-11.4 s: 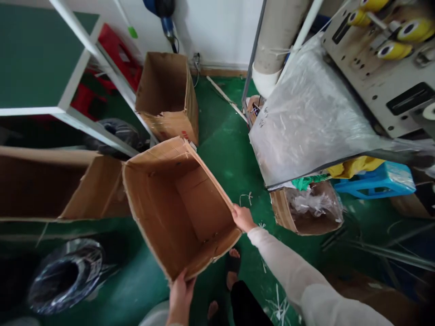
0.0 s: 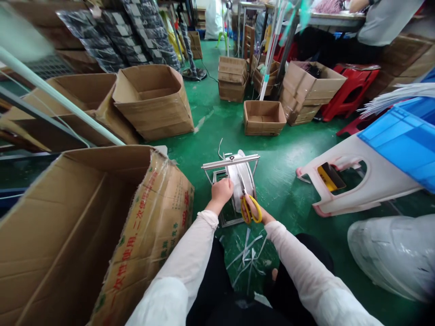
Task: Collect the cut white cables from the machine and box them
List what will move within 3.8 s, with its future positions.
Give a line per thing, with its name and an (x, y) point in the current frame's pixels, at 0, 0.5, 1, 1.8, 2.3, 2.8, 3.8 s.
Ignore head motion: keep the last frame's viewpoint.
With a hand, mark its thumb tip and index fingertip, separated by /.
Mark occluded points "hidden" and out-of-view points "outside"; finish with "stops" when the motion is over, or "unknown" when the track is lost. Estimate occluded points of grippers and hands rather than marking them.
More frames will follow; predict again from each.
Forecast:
left hand: (230, 180)/(229, 185) (236, 209)/(234, 214) (233, 188)/(231, 193) (229, 176)/(229, 182) (235, 192)/(234, 197) (232, 182)/(230, 187) (232, 209)/(232, 206)
right hand: (245, 195)/(239, 198) (244, 189)/(239, 195) (244, 190)/(238, 194) (244, 194)/(239, 198) (244, 186)/(238, 191) (245, 189)/(240, 198) (243, 190)/(238, 194)

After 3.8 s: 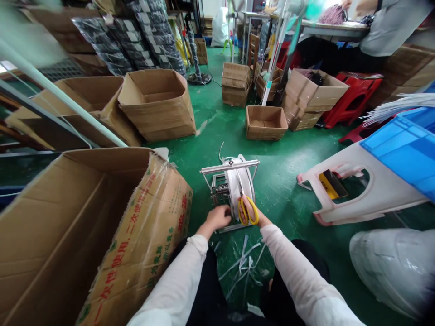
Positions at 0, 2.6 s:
yellow-handled scissors: (246, 205) (261, 209)
left hand: (230, 214)/(231, 212) (244, 199)/(240, 192)
right hand: (242, 195)/(237, 199) (255, 207)/(259, 198)

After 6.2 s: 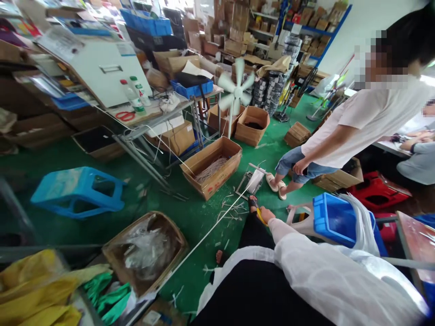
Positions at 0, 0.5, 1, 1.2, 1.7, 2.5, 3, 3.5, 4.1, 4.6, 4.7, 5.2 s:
yellow-handled scissors: (260, 215) (218, 215) (136, 216) outside hidden hidden hidden hidden hidden hidden hidden hidden

